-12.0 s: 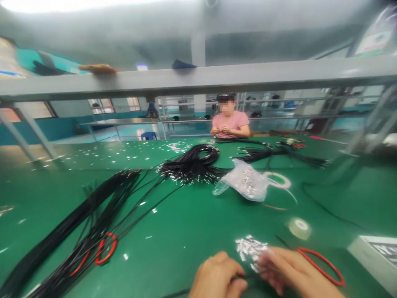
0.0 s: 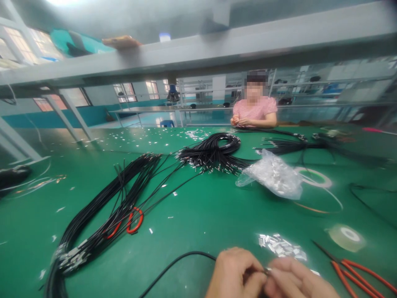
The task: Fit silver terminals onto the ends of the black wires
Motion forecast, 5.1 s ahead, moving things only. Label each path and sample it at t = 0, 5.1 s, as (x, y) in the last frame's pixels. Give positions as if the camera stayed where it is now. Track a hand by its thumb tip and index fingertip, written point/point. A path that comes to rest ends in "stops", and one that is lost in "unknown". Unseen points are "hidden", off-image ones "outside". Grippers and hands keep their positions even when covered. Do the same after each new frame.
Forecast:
left hand: (256, 279)/(266, 280) (259, 280)/(267, 269)

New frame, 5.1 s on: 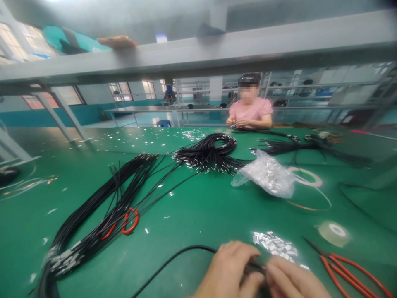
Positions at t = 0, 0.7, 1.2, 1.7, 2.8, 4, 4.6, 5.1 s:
black wire: (185, 249) (181, 244) (179, 239) (178, 235) (182, 232) (184, 229) (183, 229) (181, 232)
small silver terminal: hidden hidden hidden hidden (246, 232) (246, 245) (245, 245) (244, 250)
left hand: (252, 276)/(261, 265) (248, 261)/(256, 270) (242, 262)/(249, 269) (237, 250)/(245, 256) (239, 242)/(238, 245) (235, 242)/(241, 249) (236, 244)/(244, 250) (238, 251)/(245, 253)

